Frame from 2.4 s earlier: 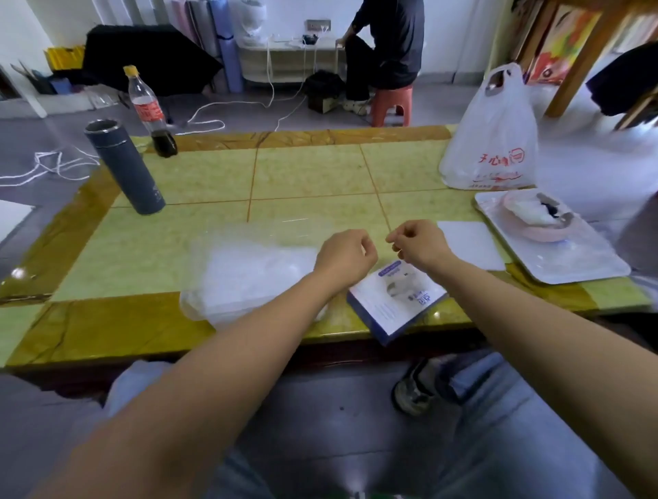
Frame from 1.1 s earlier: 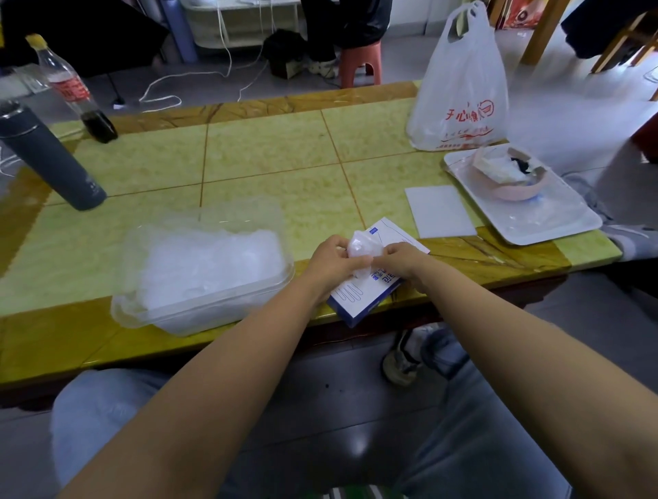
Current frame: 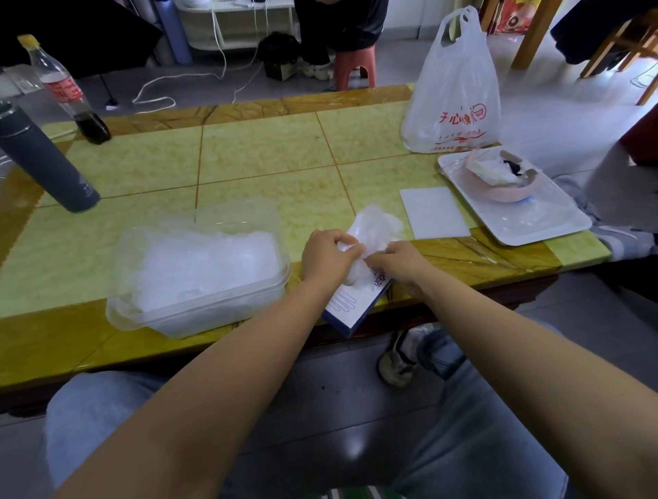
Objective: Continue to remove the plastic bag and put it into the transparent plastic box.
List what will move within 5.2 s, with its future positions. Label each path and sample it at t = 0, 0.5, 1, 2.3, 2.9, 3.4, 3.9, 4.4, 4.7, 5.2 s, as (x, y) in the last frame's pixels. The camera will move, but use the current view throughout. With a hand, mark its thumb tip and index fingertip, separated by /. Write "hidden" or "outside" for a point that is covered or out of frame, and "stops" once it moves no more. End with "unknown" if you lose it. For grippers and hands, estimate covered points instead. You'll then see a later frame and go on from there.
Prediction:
blue and white packaging box: (360, 288) (360, 289) (358, 267) stops
thin clear plastic bag: (370, 237) (370, 222) (366, 224) (332, 284) (268, 276) (217, 292) (204, 259) (203, 257) (213, 280) (223, 264)
left hand: (363, 244)/(357, 243) (341, 227)/(341, 229) (333, 231)/(334, 231) (310, 218)/(316, 223) (209, 252)/(232, 256) (183, 257)/(191, 275) (173, 245)/(170, 254) (196, 251)/(180, 248) (191, 229)/(198, 208) (211, 286)/(194, 285)
right hand: (364, 262)/(366, 264) (369, 252)/(378, 256) (355, 232)/(373, 226) (383, 228)/(386, 244) (296, 270)/(295, 263) (255, 279)/(226, 269) (237, 244)/(236, 221) (231, 267)/(224, 264) (233, 285)/(223, 281) (249, 284)/(256, 277)

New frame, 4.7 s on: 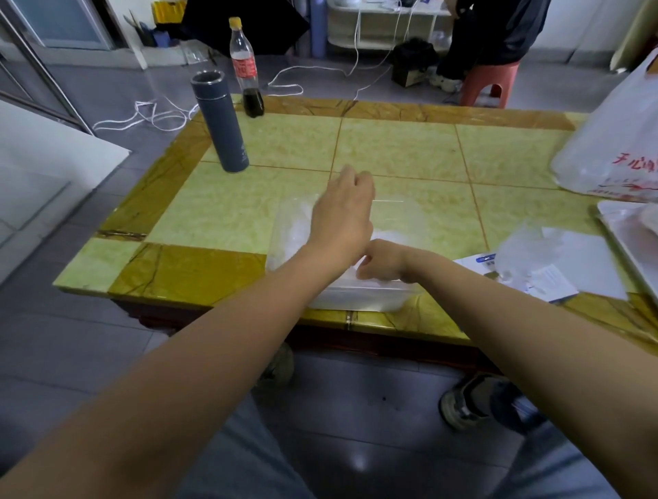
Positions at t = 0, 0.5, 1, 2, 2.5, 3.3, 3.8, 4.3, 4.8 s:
blue and white packaging box: (509, 284) (509, 284) (509, 284) (495, 299) (499, 306) (485, 302) stops
thin clear plastic bag: (344, 265) (353, 253) (371, 261) hidden hidden hidden hidden hidden hidden
thin clear plastic bag: (525, 256) (525, 256) (525, 256) (523, 251) (523, 252) (518, 261) (486, 251) (495, 293) (430, 286)
left hand: (350, 214)/(361, 196) (339, 270)/(319, 263) (354, 232)/(348, 230) (496, 271)/(505, 269) (510, 275)/(506, 282) (496, 264)/(484, 261) (481, 238)/(475, 223) (482, 254)/(496, 252) (405, 193)/(430, 251)
right hand: (361, 275)/(350, 269) (371, 279)/(374, 274) (390, 229)/(376, 229) (531, 283)/(529, 264) (512, 265)/(519, 269) (535, 266)/(546, 274) (513, 290)/(498, 300) (534, 250)/(509, 264) (452, 270)/(445, 266)

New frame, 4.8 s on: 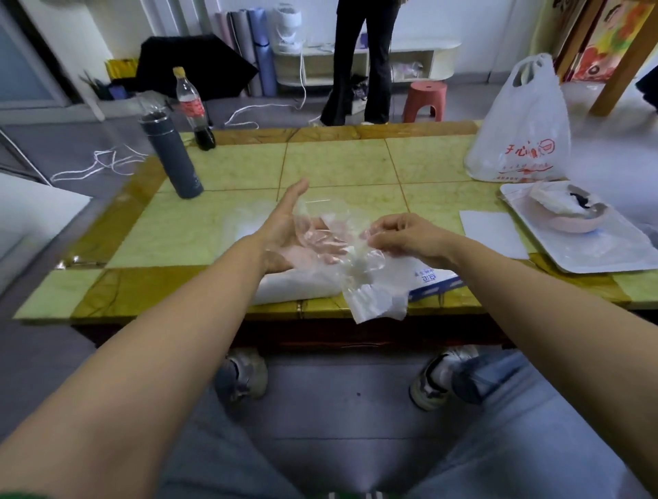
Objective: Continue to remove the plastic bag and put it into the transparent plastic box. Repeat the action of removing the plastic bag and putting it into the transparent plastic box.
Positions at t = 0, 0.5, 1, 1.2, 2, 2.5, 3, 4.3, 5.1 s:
blue and white packaging box: (424, 276) (424, 276) (424, 276) (424, 276) (424, 276) (424, 276) (417, 276) (412, 277) (410, 277)
thin clear plastic bag: (350, 257) (295, 227) (290, 234) (285, 237) (295, 251) (316, 253) hidden hidden hidden
thin clear plastic bag: hidden hidden (427, 242) (427, 242) (427, 242) (427, 242) (427, 242) (431, 223) (416, 216)
left hand: (314, 183)/(347, 230) (273, 216)/(269, 223) (278, 229)/(276, 233) (268, 234)/(265, 221) (277, 269)/(268, 273) (318, 212)/(320, 217) (415, 268)/(407, 267) (426, 266)/(415, 254) (397, 252)/(398, 254)
right hand: (368, 243)/(363, 242) (319, 214)/(319, 209) (311, 216)/(304, 216) (307, 258)/(299, 247) (312, 275)/(323, 266) (337, 209)/(329, 212) (449, 262)/(462, 245) (429, 234)/(432, 240) (422, 243)/(423, 244)

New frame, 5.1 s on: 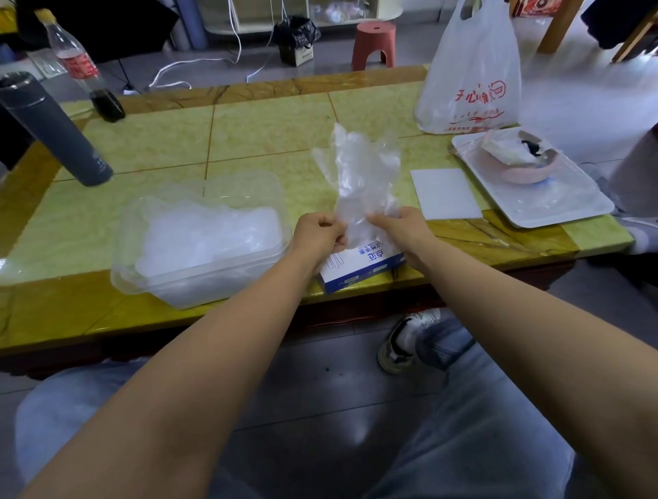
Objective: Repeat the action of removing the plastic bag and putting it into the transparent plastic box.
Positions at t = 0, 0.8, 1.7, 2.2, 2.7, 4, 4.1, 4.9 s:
blue and white packaging box: (360, 255) (360, 255) (363, 251) (360, 233) stops
thin clear plastic bag: (360, 185) (368, 202) (343, 200) (357, 228) (364, 278) (224, 228) (218, 230) (230, 243)
left hand: (343, 228)/(344, 231) (351, 208)/(341, 215) (328, 199)/(337, 212) (338, 233)/(352, 240) (352, 225)/(344, 250) (198, 221)/(190, 204) (205, 225)/(193, 209) (220, 260)/(204, 260)
right hand: (369, 216)/(371, 216) (378, 210)/(383, 216) (365, 230)/(372, 242) (342, 232)/(347, 250) (373, 264)/(365, 271) (230, 187)/(225, 184) (233, 225)/(234, 228) (256, 263)/(255, 233)

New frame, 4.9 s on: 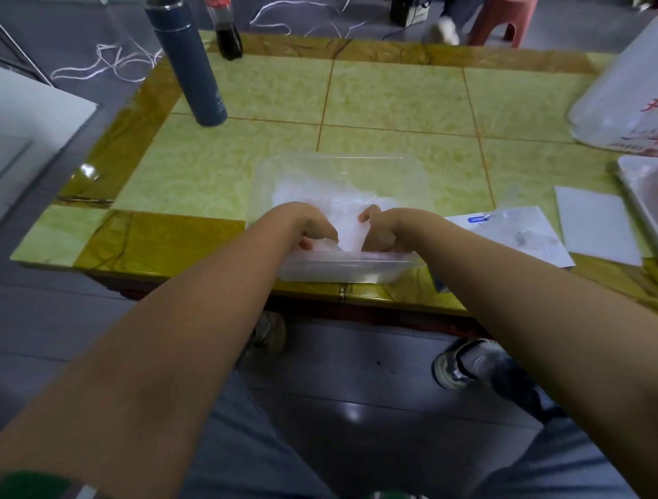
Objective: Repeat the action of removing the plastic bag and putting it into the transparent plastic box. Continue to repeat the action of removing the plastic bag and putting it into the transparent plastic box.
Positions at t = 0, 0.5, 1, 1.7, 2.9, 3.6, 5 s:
blue and white packaging box: (498, 241) (498, 241) (498, 241) (498, 241) (500, 277) (499, 261) (499, 261)
thin clear plastic bag: (519, 222) (519, 222) (513, 224) (504, 226) (530, 216) (545, 193) (493, 209)
left hand: (334, 242)/(312, 235) (321, 215)/(316, 222) (507, 238)/(488, 214) (496, 226)/(484, 222) (505, 255)/(496, 247) (506, 236)/(499, 234) (484, 202)/(478, 213)
right hand: (369, 253)/(368, 218) (369, 207)/(360, 199) (536, 226)/(518, 231) (506, 243)/(523, 254) (536, 228)/(538, 234) (519, 229)/(511, 232) (537, 200)/(505, 230)

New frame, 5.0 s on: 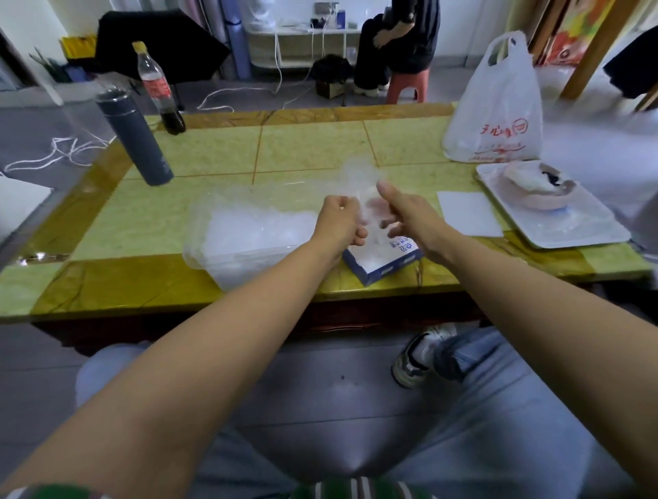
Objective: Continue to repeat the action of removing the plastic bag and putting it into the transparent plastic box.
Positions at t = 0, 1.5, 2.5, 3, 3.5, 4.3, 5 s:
blue and white packaging box: (382, 250) (382, 250) (382, 250) (382, 250) (382, 250) (382, 250) (392, 234)
thin clear plastic bag: (362, 201) (291, 201) (261, 230) (271, 235) (269, 235) stops
thin clear plastic bag: hidden hidden (359, 207) (359, 207) (359, 207) (359, 207) (362, 192)
left hand: (353, 196)/(355, 206) (182, 156)/(253, 191) (259, 228)/(241, 218) (252, 243)/(247, 250) (253, 242)/(249, 248) (393, 264)/(387, 277) (367, 236)/(361, 223)
right hand: (375, 185)/(368, 211) (324, 192)/(322, 191) (279, 237)/(277, 231) (290, 250)/(293, 245) (281, 247)/(288, 249) (396, 241)/(397, 248) (381, 230)/(391, 218)

